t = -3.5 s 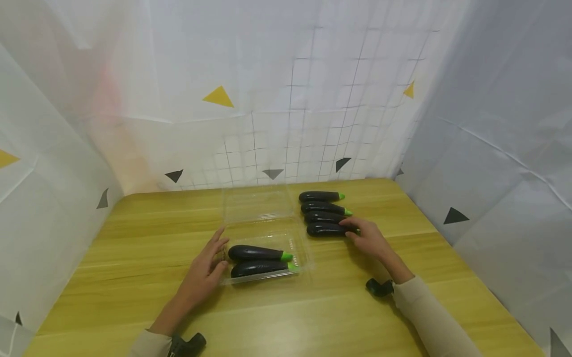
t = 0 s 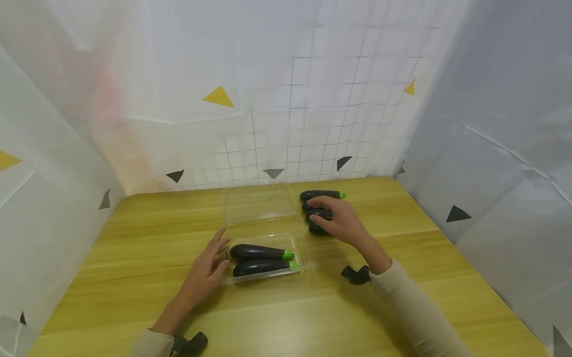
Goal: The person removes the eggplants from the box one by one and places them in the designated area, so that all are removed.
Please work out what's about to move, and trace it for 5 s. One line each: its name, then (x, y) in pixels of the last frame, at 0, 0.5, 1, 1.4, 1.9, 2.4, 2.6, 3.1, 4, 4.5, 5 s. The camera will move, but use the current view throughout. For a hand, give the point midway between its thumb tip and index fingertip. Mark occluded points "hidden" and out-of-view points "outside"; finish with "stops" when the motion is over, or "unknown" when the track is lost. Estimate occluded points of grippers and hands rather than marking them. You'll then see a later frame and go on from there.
right hand: (314, 211) (296, 215) (280, 221) (273, 230) (269, 240) (267, 248) (267, 248) (267, 249) (266, 245) stops

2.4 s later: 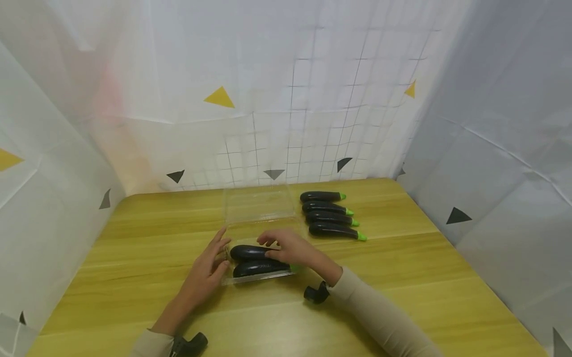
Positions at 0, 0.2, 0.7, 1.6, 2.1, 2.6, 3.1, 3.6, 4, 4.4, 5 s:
dark purple eggplant with green stem: (260, 254) (260, 254) (259, 251) (259, 247) (259, 245) (259, 245) (259, 245) (259, 244) (263, 234) (268, 228) (272, 226)
right hand: (267, 248) (267, 249) (268, 250) (267, 246) (267, 244) (267, 244) (267, 244) (267, 242) (272, 233) (278, 227) (282, 226)

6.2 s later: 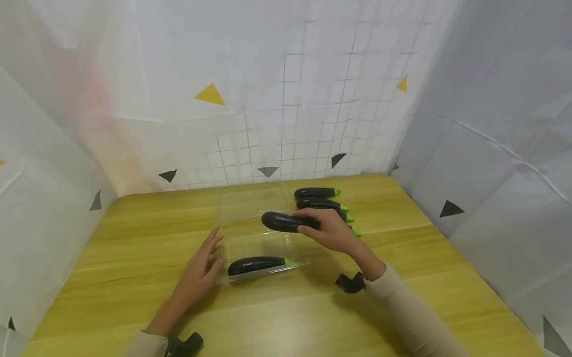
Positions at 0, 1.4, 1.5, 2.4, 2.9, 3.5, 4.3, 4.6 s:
dark purple eggplant with green stem: (291, 223) (307, 223) (309, 224) (319, 228) (326, 227) (330, 231) (331, 237) (331, 237)
right hand: (301, 223) (317, 224) (318, 224) (329, 228) (336, 226) (339, 231) (339, 236) (339, 237)

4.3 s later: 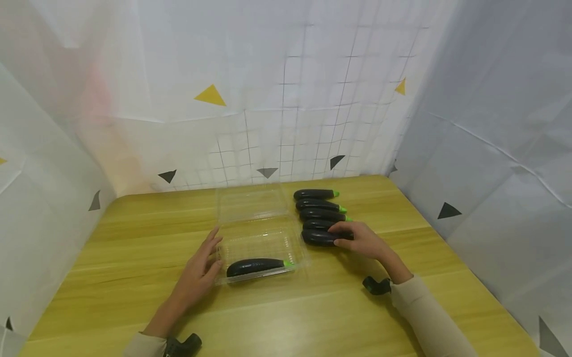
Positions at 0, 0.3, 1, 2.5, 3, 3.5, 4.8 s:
right hand: (337, 237) (337, 238) (338, 239) (294, 226) (269, 240) (260, 251) (259, 264)

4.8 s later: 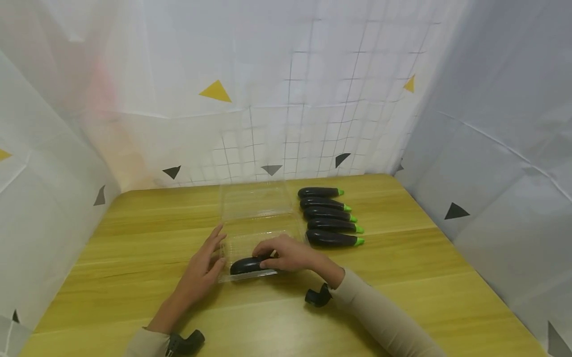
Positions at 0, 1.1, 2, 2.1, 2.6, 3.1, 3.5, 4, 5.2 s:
dark purple eggplant with green stem: (259, 264) (259, 250) (269, 238) (269, 236) (279, 231) (287, 230) (295, 231) (308, 229) (333, 233)
right hand: (262, 263) (263, 248) (275, 236) (276, 234) (286, 229) (294, 228) (302, 229) (314, 229) (339, 231)

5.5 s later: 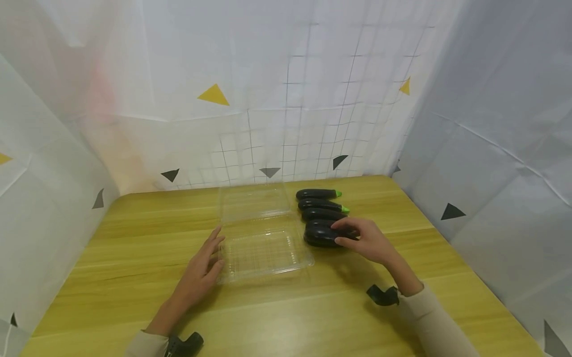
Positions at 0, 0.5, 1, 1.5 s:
dark purple eggplant with green stem: (333, 237) (334, 245) (336, 251) (336, 253)
right hand: (339, 235) (338, 245) (338, 251) (339, 252)

